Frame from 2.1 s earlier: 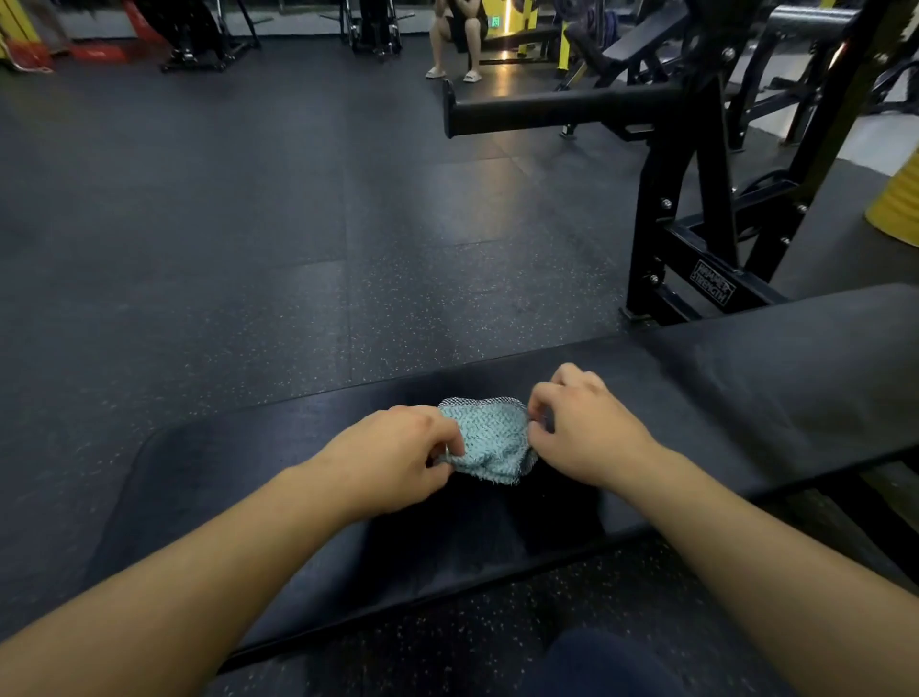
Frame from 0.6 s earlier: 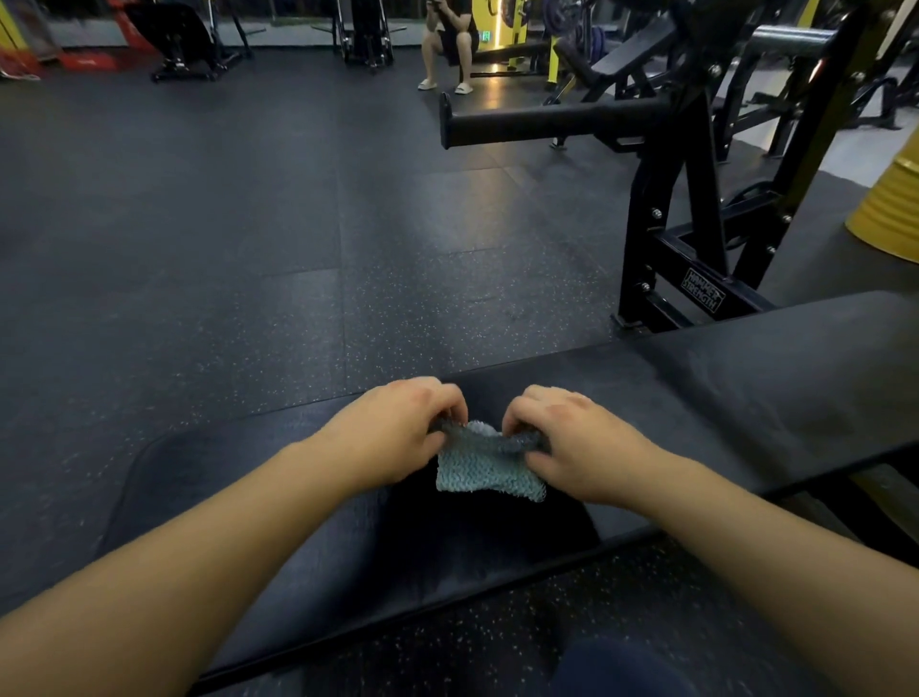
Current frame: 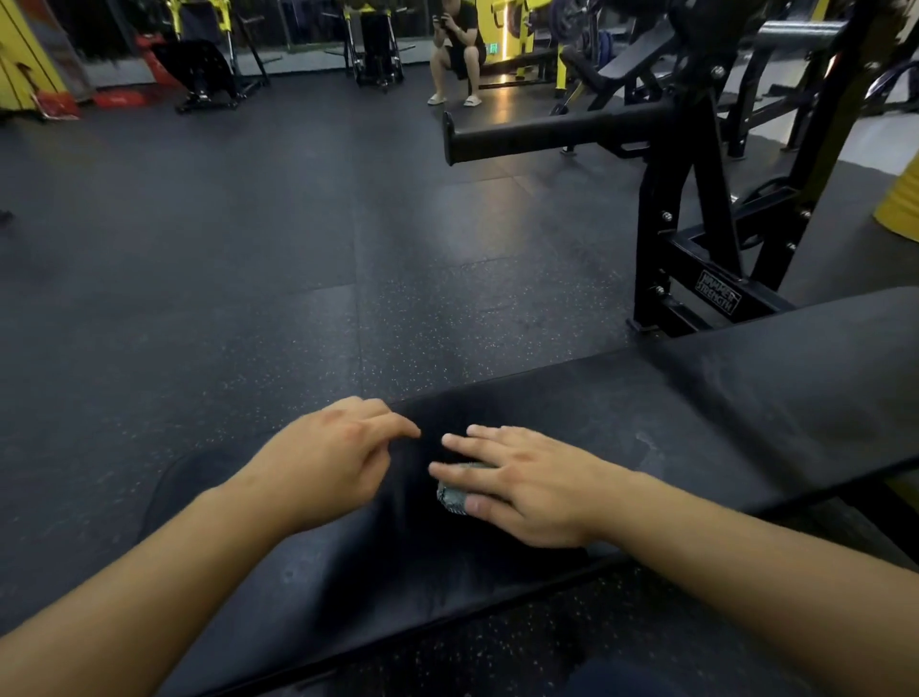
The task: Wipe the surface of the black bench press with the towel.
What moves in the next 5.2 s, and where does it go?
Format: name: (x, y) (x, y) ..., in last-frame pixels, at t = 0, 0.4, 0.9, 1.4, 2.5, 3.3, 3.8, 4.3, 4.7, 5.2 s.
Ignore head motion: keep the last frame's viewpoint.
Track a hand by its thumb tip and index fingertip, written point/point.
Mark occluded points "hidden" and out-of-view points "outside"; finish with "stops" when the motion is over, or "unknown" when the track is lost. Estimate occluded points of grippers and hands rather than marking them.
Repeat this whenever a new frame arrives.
small light blue knitted towel: (457, 489) (476, 470) (719, 390) outside outside outside outside outside outside outside
left hand: (382, 444)/(419, 432) (401, 444)/(431, 433) (641, 362)/(661, 352) (851, 380)/(859, 351) outside outside outside outside outside outside
right hand: (468, 499)/(436, 461) (513, 479)/(452, 453) (744, 420)/(711, 366) outside outside outside outside outside outside outside

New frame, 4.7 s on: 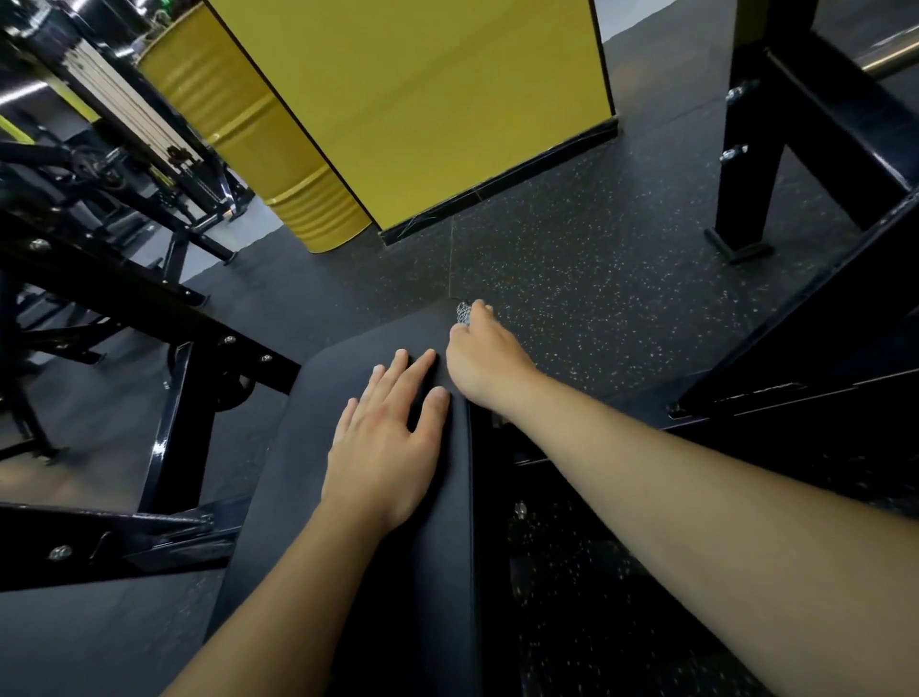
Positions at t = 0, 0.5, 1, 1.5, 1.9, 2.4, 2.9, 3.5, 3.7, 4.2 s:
small light blue knitted towel: (464, 315) (464, 379) (467, 340) (473, 487) (465, 415) (471, 520) (473, 427) (481, 534) (479, 454) (485, 620)
left hand: (437, 389)/(434, 346) (433, 390)/(430, 352) (438, 462)/(420, 411) (430, 477)/(419, 422) (432, 480)/(419, 424) (429, 479)/(418, 426) (441, 566)/(426, 491) (435, 570)/(425, 497) stops
right hand: (474, 332)/(491, 303) (469, 397)/(484, 354) (477, 356)/(481, 340) (479, 509)/(483, 446) (472, 433)/(486, 387) (477, 543)/(486, 470) (476, 445)/(486, 403) (485, 555)/(492, 483) (481, 472)/(489, 420) (487, 654)/(498, 553)

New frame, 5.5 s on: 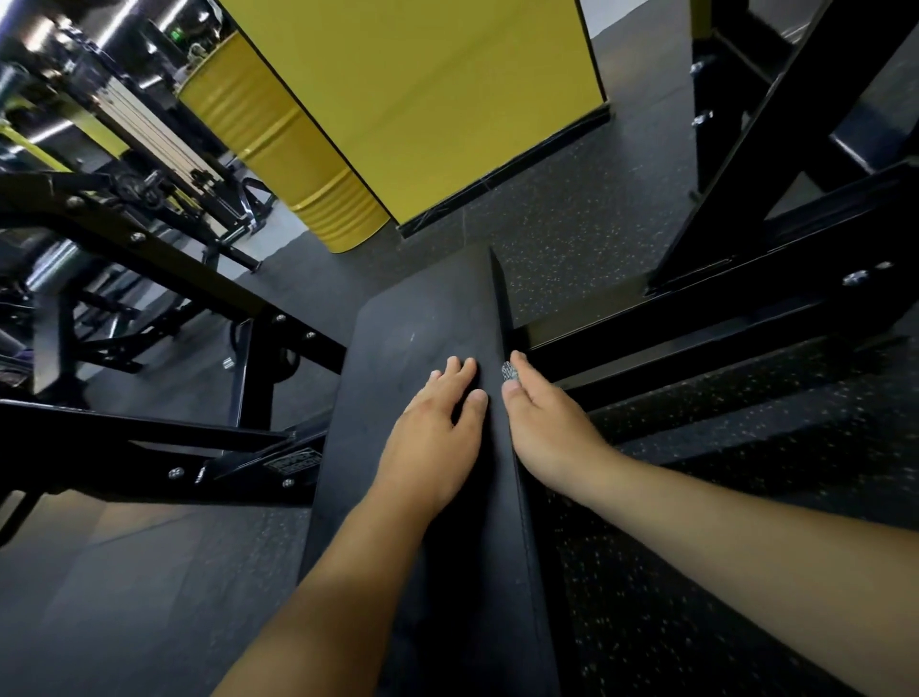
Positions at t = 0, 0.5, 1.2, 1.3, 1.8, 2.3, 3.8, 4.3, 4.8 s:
small light blue knitted towel: (510, 372) (520, 413) (512, 370) (512, 396) (514, 402) (527, 484) (524, 454) (517, 397) (523, 451)
left hand: (476, 391)/(470, 353) (475, 392)/(471, 353) (474, 393)/(470, 355) (472, 393)/(467, 355) (477, 415)/(470, 374) (478, 459)/(472, 407) stops
right hand: (509, 375)/(513, 345) (523, 422)/(523, 379) (512, 377)/(515, 345) (516, 406)/(517, 366) (516, 410)/(520, 373) (531, 499)/(529, 436) (529, 466)/(528, 413) (521, 406)/(524, 374) (528, 464)/(529, 419)

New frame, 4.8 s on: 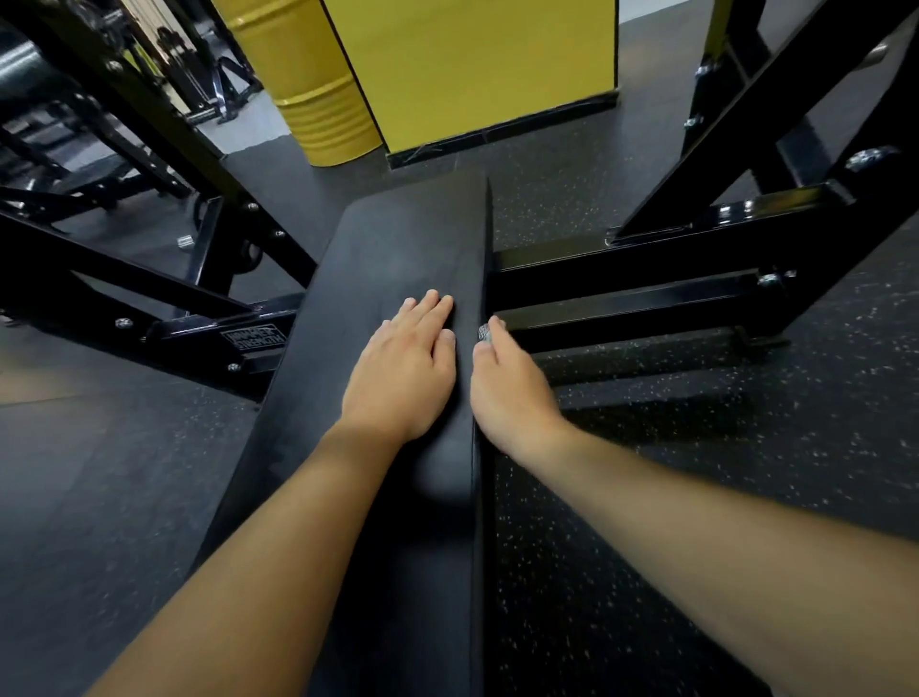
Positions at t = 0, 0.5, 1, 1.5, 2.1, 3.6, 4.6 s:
small light blue knitted towel: (484, 333) (488, 344) (486, 385) (487, 325) (486, 380) (486, 443) (486, 447)
left hand: (441, 329)/(445, 293) (436, 360)/(431, 324) (433, 391)/(427, 346) (433, 390)/(426, 346) (433, 390)/(426, 345) stops
right hand: (488, 340)/(494, 312) (490, 345)/(496, 321) (492, 391)/(496, 350) (492, 327)/(496, 298) (489, 381)/(497, 345) (484, 452)/(499, 401) (484, 453)/(495, 406)

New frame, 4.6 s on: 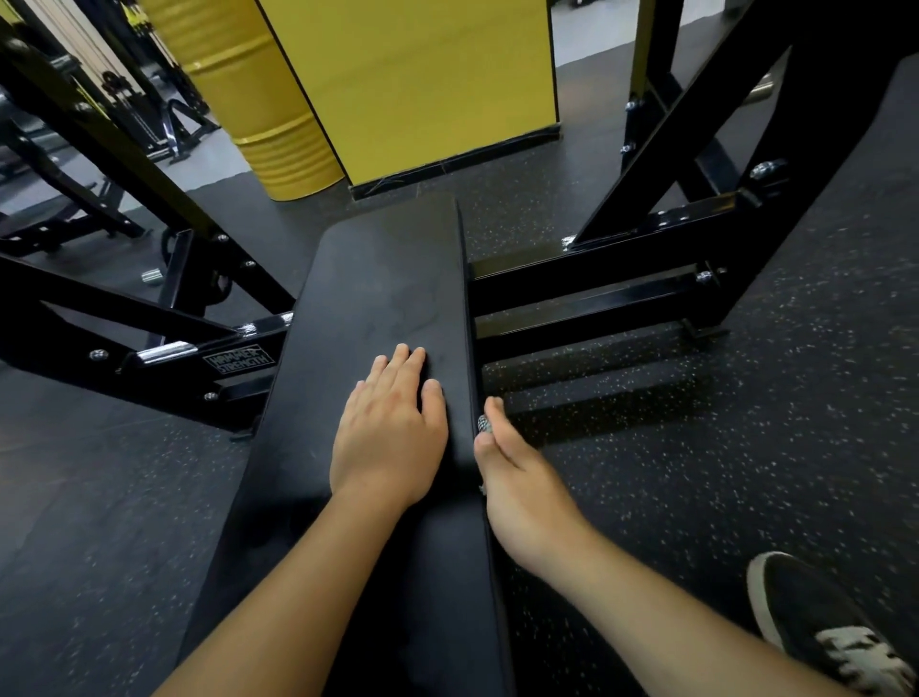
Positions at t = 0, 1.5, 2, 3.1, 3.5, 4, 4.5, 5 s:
small light blue knitted towel: (484, 424) (488, 437) (478, 409) (488, 470) (487, 515) (481, 455) (493, 537) (491, 504)
left hand: (426, 379)/(414, 344) (444, 525)/(415, 463) (434, 537)/(409, 473) stops
right hand: (484, 427)/(488, 389) (491, 441)/(496, 400) (482, 411)/(488, 376) (489, 475)/(496, 425) (491, 519)/(495, 464) (485, 461)/(494, 423) (496, 543)/(503, 486) (494, 515)/(500, 460)

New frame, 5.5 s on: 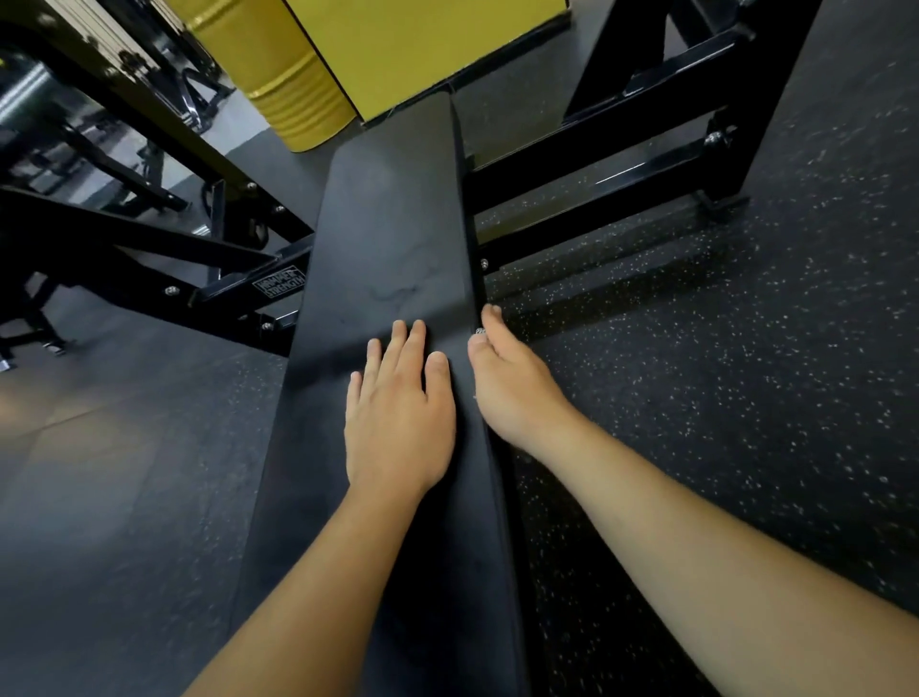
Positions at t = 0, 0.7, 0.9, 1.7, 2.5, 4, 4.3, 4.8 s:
small light blue knitted towel: (480, 332) (487, 407) (482, 372) (494, 460) (510, 584) hidden (509, 551) outside
left hand: (431, 354)/(415, 317) (435, 376)/(411, 340) (443, 456)/(420, 400) (438, 471)/(424, 416) (440, 481)/(418, 433) (454, 643)/(440, 557) (451, 648)/(438, 560) (455, 661)/(441, 571)
right hand: (480, 329)/(488, 297) (485, 409)/(495, 360) (481, 374)/(491, 333) (490, 466)/(501, 405) (506, 603)/(517, 510) (514, 602)/(520, 512) (506, 573)/(516, 487) outside

